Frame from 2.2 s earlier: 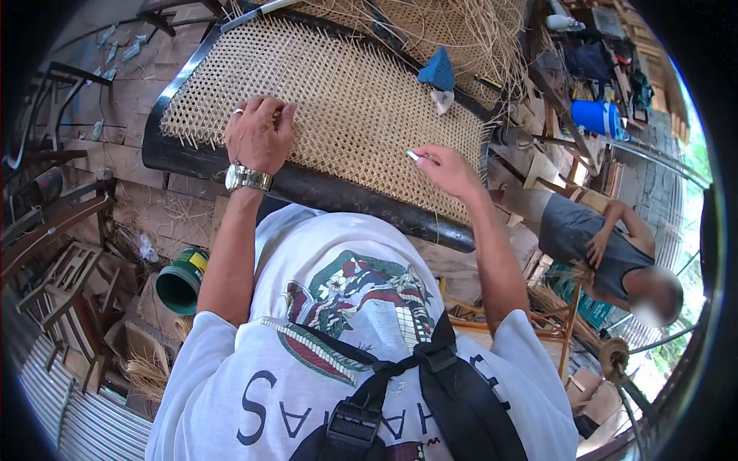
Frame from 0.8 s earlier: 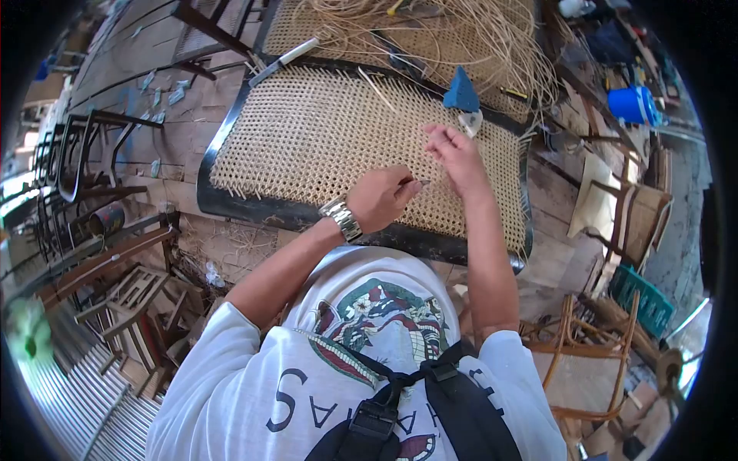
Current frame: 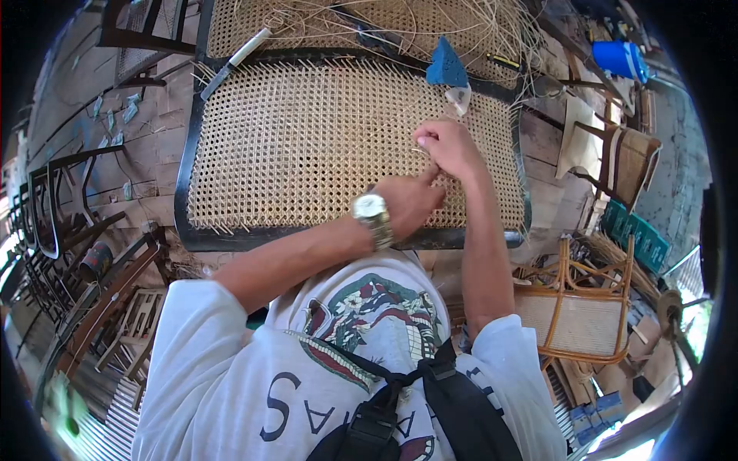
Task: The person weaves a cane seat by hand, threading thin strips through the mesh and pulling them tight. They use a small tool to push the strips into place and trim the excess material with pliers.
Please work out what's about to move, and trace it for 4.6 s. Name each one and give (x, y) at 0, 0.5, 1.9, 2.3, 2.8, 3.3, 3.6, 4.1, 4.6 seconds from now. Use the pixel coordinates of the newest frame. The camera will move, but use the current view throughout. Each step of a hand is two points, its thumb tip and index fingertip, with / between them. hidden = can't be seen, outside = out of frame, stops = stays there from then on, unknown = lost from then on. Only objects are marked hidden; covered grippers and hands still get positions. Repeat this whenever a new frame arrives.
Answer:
small metal weaving tool: (435, 176) (395, 141) (388, 106) (383, 120) (382, 130) (393, 134) (400, 137) (361, 100) (380, 116)
thin cane strip: (420, 150) (414, 148) (400, 120) (418, 123) (411, 141) (412, 143) (407, 144) (406, 138) (405, 130)
left hand: (430, 200)/(429, 195) (390, 138)/(376, 137) (389, 99)/(367, 101) (379, 121)/(362, 125) (379, 124)/(368, 125) (399, 130)/(379, 122) (392, 131)/(376, 133) (362, 97)/(331, 95) (385, 113)/(361, 116)
right hand: (421, 138)/(421, 134) (427, 145)/(425, 142) (408, 121)/(401, 127) (430, 112)/(423, 116) (420, 117)/(418, 118) (423, 136)/(427, 143) (414, 139)/(420, 143) (411, 144)/(415, 140) (409, 125)/(411, 127)

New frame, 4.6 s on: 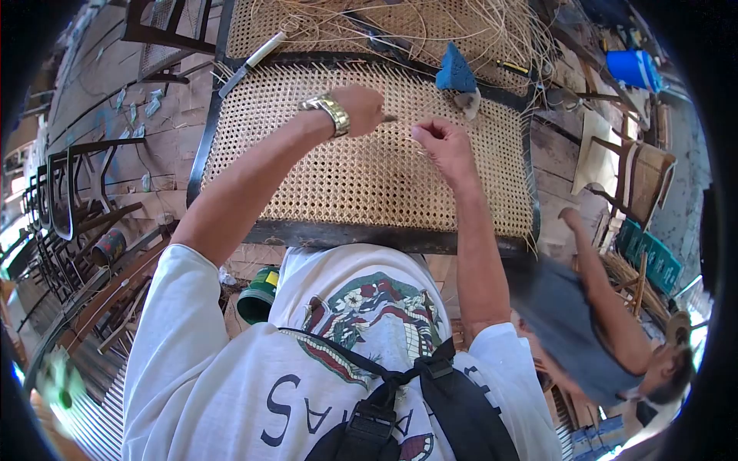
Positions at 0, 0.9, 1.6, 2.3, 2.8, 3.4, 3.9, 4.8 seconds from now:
small metal weaving tool: (387, 118) hidden (333, 68) (394, 118) (396, 109) (272, 45) (248, 174) hidden
left hand: (391, 115)/(369, 118) (399, 125)/(393, 121) (335, 69)/(306, 71) (392, 125)/(380, 119) (397, 124)/(376, 111) (282, 59)/(268, 49) (264, 173)/(245, 176) (329, 293)/(319, 296)
right hand: (415, 127)/(417, 130) (423, 139)/(426, 142) (424, 154)/(432, 144) (422, 151)/(431, 153) (425, 155)/(427, 152) (505, 241)/(514, 250) (501, 245)/(483, 233) (514, 335)/(511, 344)

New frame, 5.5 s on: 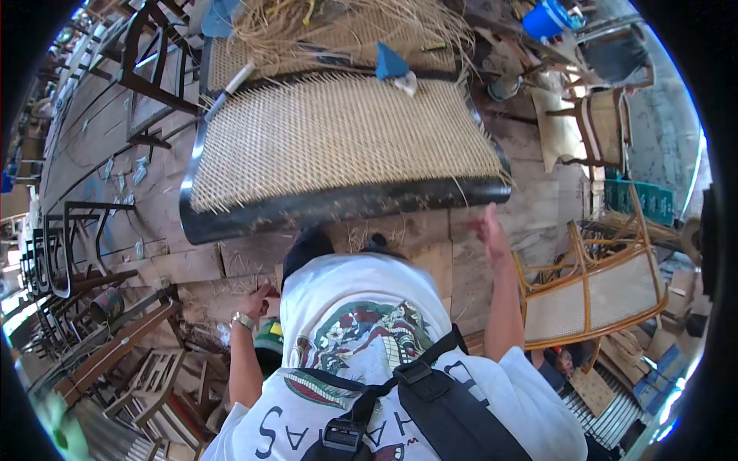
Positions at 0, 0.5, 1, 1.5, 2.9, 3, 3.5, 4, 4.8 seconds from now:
small metal weaving tool: hidden hidden hidden hidden (333, 107) (339, 108) (340, 110) (340, 111) (302, 48)
thin cane strip: hidden hidden (269, 79) (302, 92) (358, 112) (357, 112) (363, 111) (355, 110) (307, 38)
left hand: (269, 281)/(274, 290) (261, 304)/(264, 309) (303, 332)/(302, 337) (162, 274)/(169, 283) (326, 105)/(320, 114) (335, 103)/(329, 111) (340, 103)/(332, 107) (345, 105)/(326, 115) (291, 40)/(266, 48)
right hand: (489, 206)/(470, 218) (430, 79)/(433, 77) (273, 94)/(280, 81) (309, 98)/(314, 94) (374, 107)/(378, 112) (372, 106)/(378, 110) (375, 106)/(379, 110) (365, 108)/(370, 113) (320, 66)/(318, 70)

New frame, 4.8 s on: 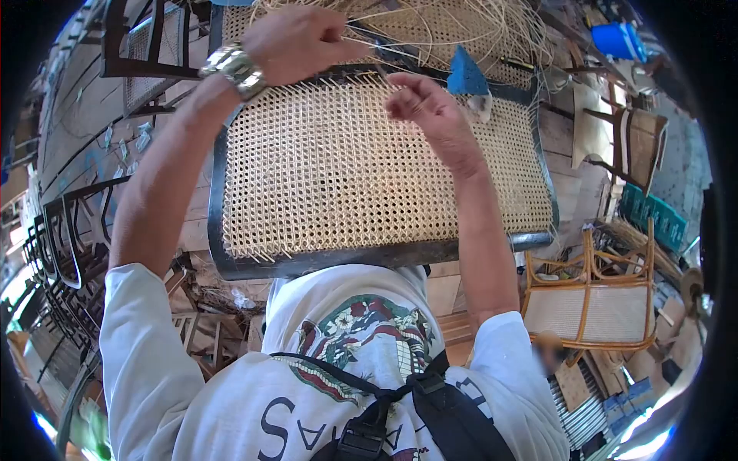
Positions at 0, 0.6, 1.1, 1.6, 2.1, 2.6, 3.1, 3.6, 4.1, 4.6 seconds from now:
small metal weaving tool: (379, 67) (394, 111) (402, 134) hidden hidden hidden (395, 133) hidden hidden hidden
thin cane strip: (386, 50) (423, 137) (415, 137) (424, 139) (422, 136) (424, 138) (416, 138) (406, 131) (421, 137) (418, 131)
left hand: (364, 52)/(319, 53) (391, 124)/(383, 123) (391, 131)/(376, 135) (400, 123)/(392, 121) (393, 127)/(385, 125) (397, 124)/(390, 122) (410, 125)/(387, 140) (393, 121)/(367, 122) (392, 129)/(379, 130) (402, 103)/(406, 98)
right hand: (402, 100)/(394, 97) (439, 133)/(442, 141) (427, 133)/(430, 138) (435, 137)/(438, 144) (429, 136)/(434, 139) (433, 135)/(437, 136) (421, 132)/(424, 134) (416, 136)/(423, 138) stops

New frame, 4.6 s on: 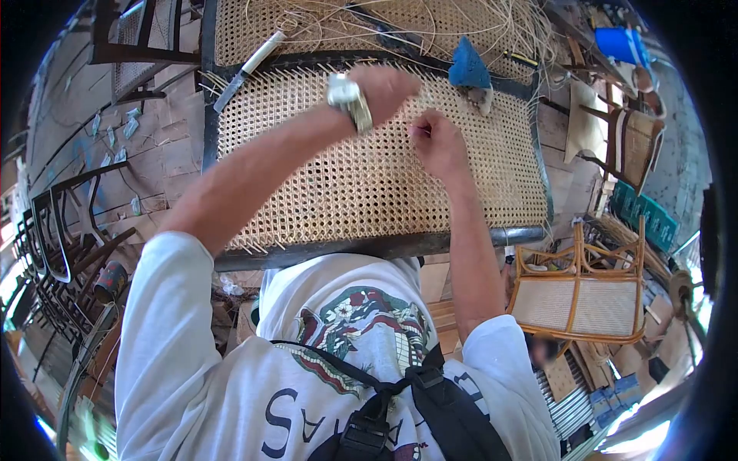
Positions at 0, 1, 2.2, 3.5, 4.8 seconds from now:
small metal weaving tool: hidden (382, 98) hidden (398, 45) hidden
thin cane strip: (418, 122) (411, 110) (417, 118) (402, 40) (411, 111)
left hand: (404, 92)/(408, 88) (379, 91)/(365, 94) (392, 107)/(389, 102) (378, 35)/(348, 34) (397, 109)/(367, 114)
right hand: (417, 130)/(418, 130) (423, 111)/(423, 115) (423, 118)/(428, 123) (407, 70)/(404, 74) (402, 114)/(404, 115)

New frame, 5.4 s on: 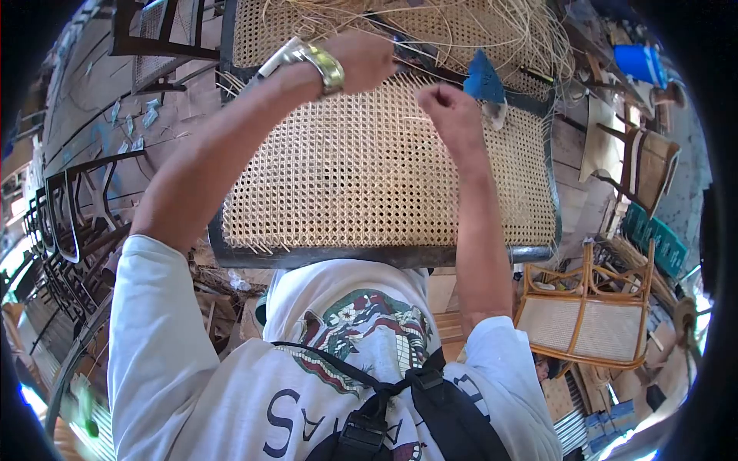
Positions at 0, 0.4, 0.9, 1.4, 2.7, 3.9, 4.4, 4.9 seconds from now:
small metal weaving tool: (399, 66) hidden hidden hidden (385, 108) (383, 105) (355, 66) (371, 98)
thin cane strip: (417, 51) (406, 118) (410, 116) (377, 101) (396, 106) (391, 110) (369, 44) (389, 103)
left hand: (395, 69)/(375, 67) (378, 103)/(374, 99) (401, 109)/(373, 116) (313, 41)/(289, 46) (394, 97)/(370, 113) (383, 108)/(363, 104) (347, 56)/(315, 47) (366, 92)/(349, 91)
right hand: (415, 96)/(419, 99) (419, 119)/(421, 123) (406, 118)/(410, 120) (377, 109)/(383, 101) (390, 112)/(399, 111) (394, 109)/(403, 114) (386, 95)/(387, 97) (403, 101)/(411, 107)

